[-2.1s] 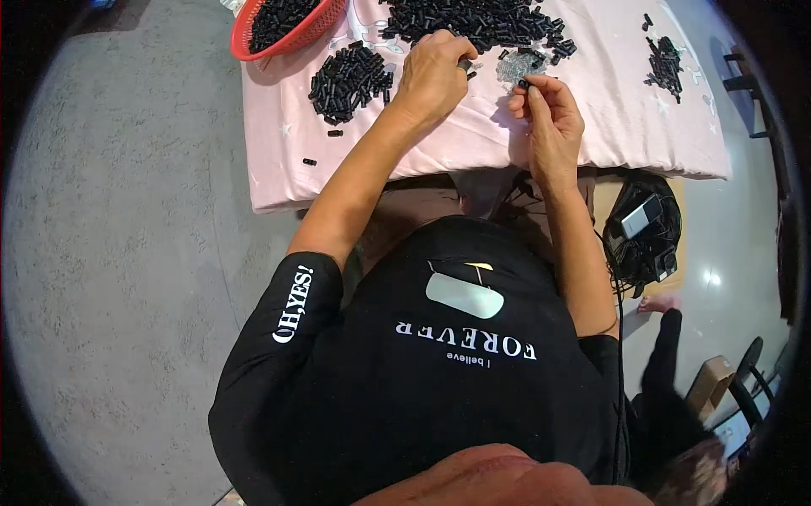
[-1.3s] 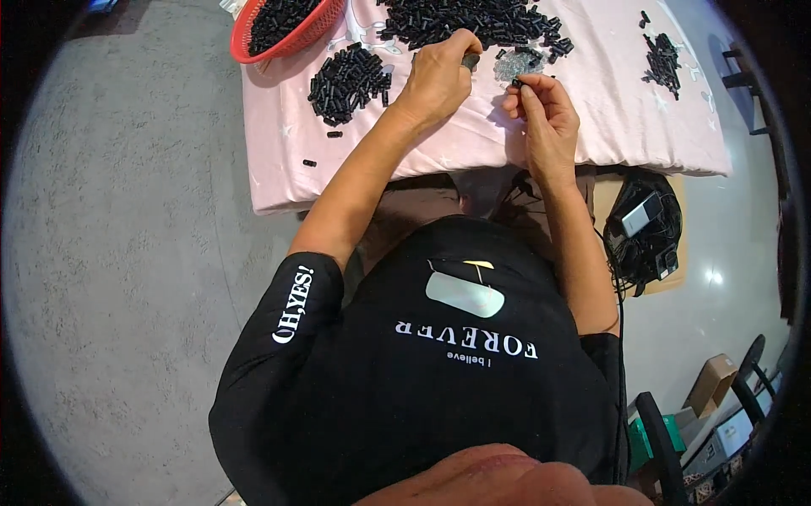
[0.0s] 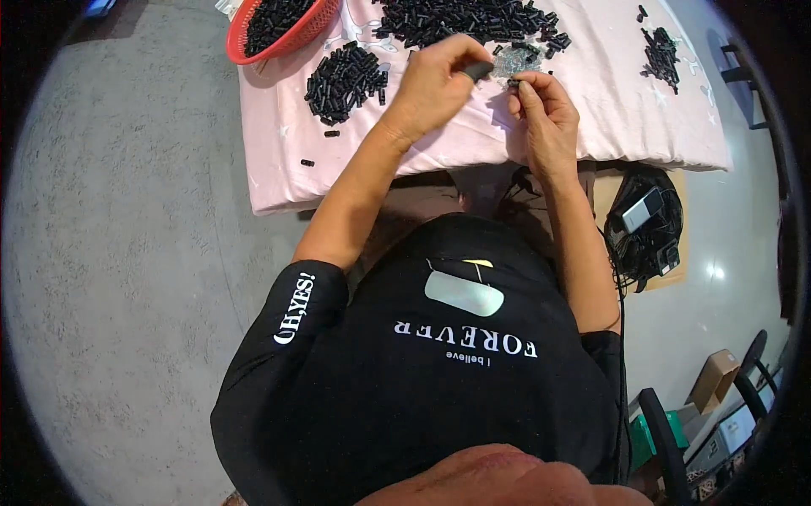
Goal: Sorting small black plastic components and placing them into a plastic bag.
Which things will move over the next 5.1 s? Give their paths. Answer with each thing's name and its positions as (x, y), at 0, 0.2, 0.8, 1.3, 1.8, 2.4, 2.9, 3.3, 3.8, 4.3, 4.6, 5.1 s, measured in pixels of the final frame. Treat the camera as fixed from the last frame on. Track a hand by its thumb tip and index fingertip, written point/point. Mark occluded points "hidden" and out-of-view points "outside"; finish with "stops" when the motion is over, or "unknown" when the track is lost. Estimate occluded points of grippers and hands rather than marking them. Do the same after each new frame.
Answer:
small black plastic component: (513, 83) (514, 82) (509, 83) (510, 83) (512, 85) (517, 86) (512, 88) (516, 91) (511, 93) (512, 99) (513, 102) hidden
left hand: (472, 72)/(484, 61) (439, 66)/(445, 55) (457, 71)/(461, 62) (488, 85)/(493, 71) (491, 93)/(498, 83) (497, 92)/(500, 85) (492, 96)/(497, 89) (499, 97)/(501, 88) (492, 100)/(505, 80) (482, 103)/(521, 86) (490, 106)/(521, 88) (417, 76)/(415, 59)

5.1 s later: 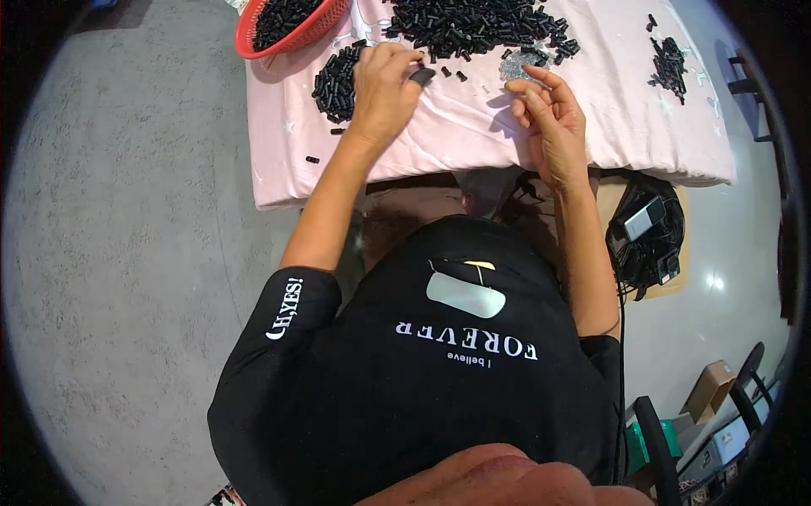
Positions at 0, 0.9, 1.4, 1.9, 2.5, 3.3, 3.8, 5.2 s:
left hand: (424, 77)/(422, 60) (455, 54)/(470, 41) (465, 56)/(478, 46) (473, 57)/(489, 51) (473, 83)/(489, 73) (500, 88)/(506, 78) (465, 75)/(480, 63) (470, 87)/(476, 76)
right hand: (529, 92)/(524, 68) (531, 90)/(529, 74) (527, 88)/(526, 72) (525, 89)/(523, 74) (525, 88)/(518, 78) stops

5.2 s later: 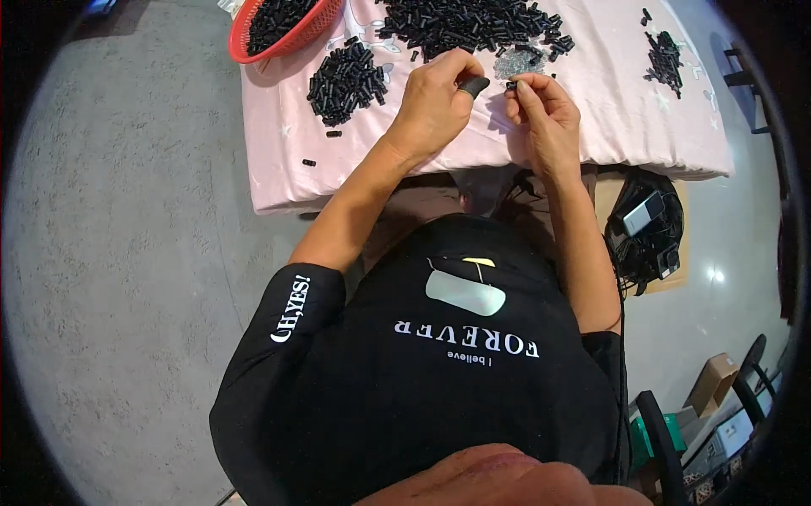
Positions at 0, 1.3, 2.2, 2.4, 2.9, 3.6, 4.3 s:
small black plastic component: (512, 86) (513, 89) (514, 93) (512, 95) (511, 100) (474, 83) hidden
left hand: (465, 86)/(471, 75) (493, 94)/(497, 91) (501, 106)/(503, 92) (502, 108)/(503, 86) (503, 115)/(515, 90) (468, 94)/(476, 73) (432, 55)/(442, 41)

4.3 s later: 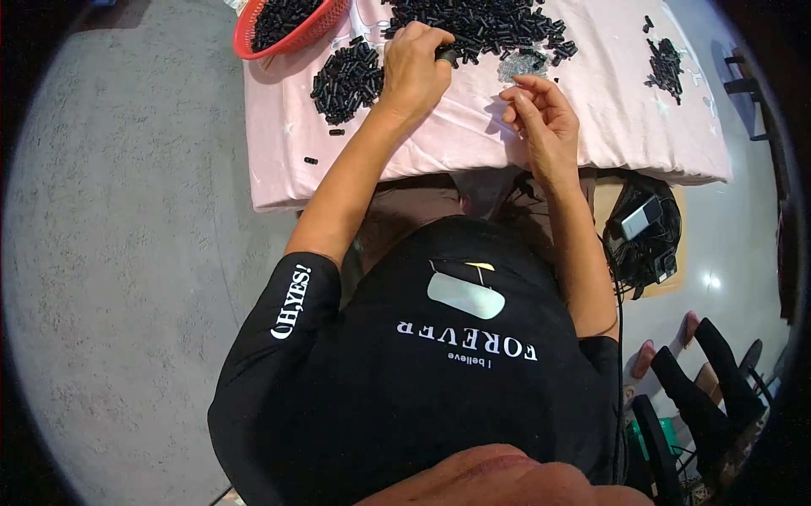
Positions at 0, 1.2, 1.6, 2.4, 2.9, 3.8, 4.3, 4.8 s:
small black plastic component: hidden hidden hidden (533, 87) (540, 85) (518, 87) (516, 91) (511, 90)
left hand: (437, 57)/(448, 43) (435, 62)/(438, 43) (454, 75)/(462, 63) (470, 80)/(482, 68) (479, 81)/(492, 74) (479, 87)/(495, 77) (488, 85)/(497, 77) (427, 72)/(442, 62)
right hand: (520, 95)/(513, 78) (515, 94)/(508, 80) (512, 96)/(508, 82) (538, 90)/(537, 79) (550, 87)/(544, 78) (527, 88)/(518, 80) (521, 91)/(510, 83) (520, 91)/(510, 84)

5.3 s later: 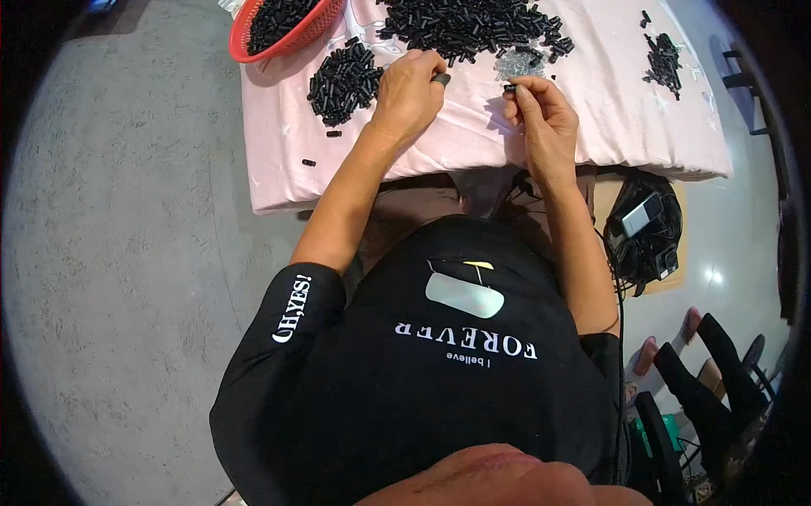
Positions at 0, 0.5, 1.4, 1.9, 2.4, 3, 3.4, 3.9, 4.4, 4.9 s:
small black plastic component: (509, 87) (512, 88) (509, 91) (509, 94) (509, 97) (510, 100) (507, 97) (486, 90) hidden hidden
left hand: (433, 78)/(440, 69) (454, 87)/(459, 77) (495, 100)/(498, 88) (483, 102)/(498, 94) (488, 102)/(512, 83) (490, 105)/(513, 88) (494, 108)/(508, 88) (468, 99)/(477, 80) (384, 70)/(387, 54) (454, 57)/(468, 46)

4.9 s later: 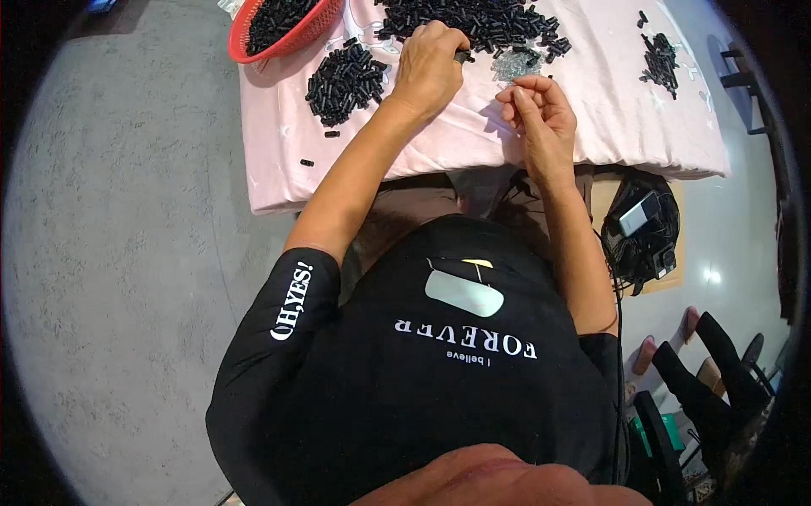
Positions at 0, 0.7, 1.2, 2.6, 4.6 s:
small black plastic component: hidden (503, 86) (544, 82) (515, 85) (510, 89)
left hand: (453, 58)/(467, 46) (490, 89)/(501, 74) (476, 79)/(493, 72) (500, 88)/(504, 76) (492, 92)/(495, 83)
right hand: (520, 90)/(514, 81) (512, 92)/(510, 81) (554, 87)/(551, 80) (522, 86)/(515, 81) (520, 87)/(513, 81)

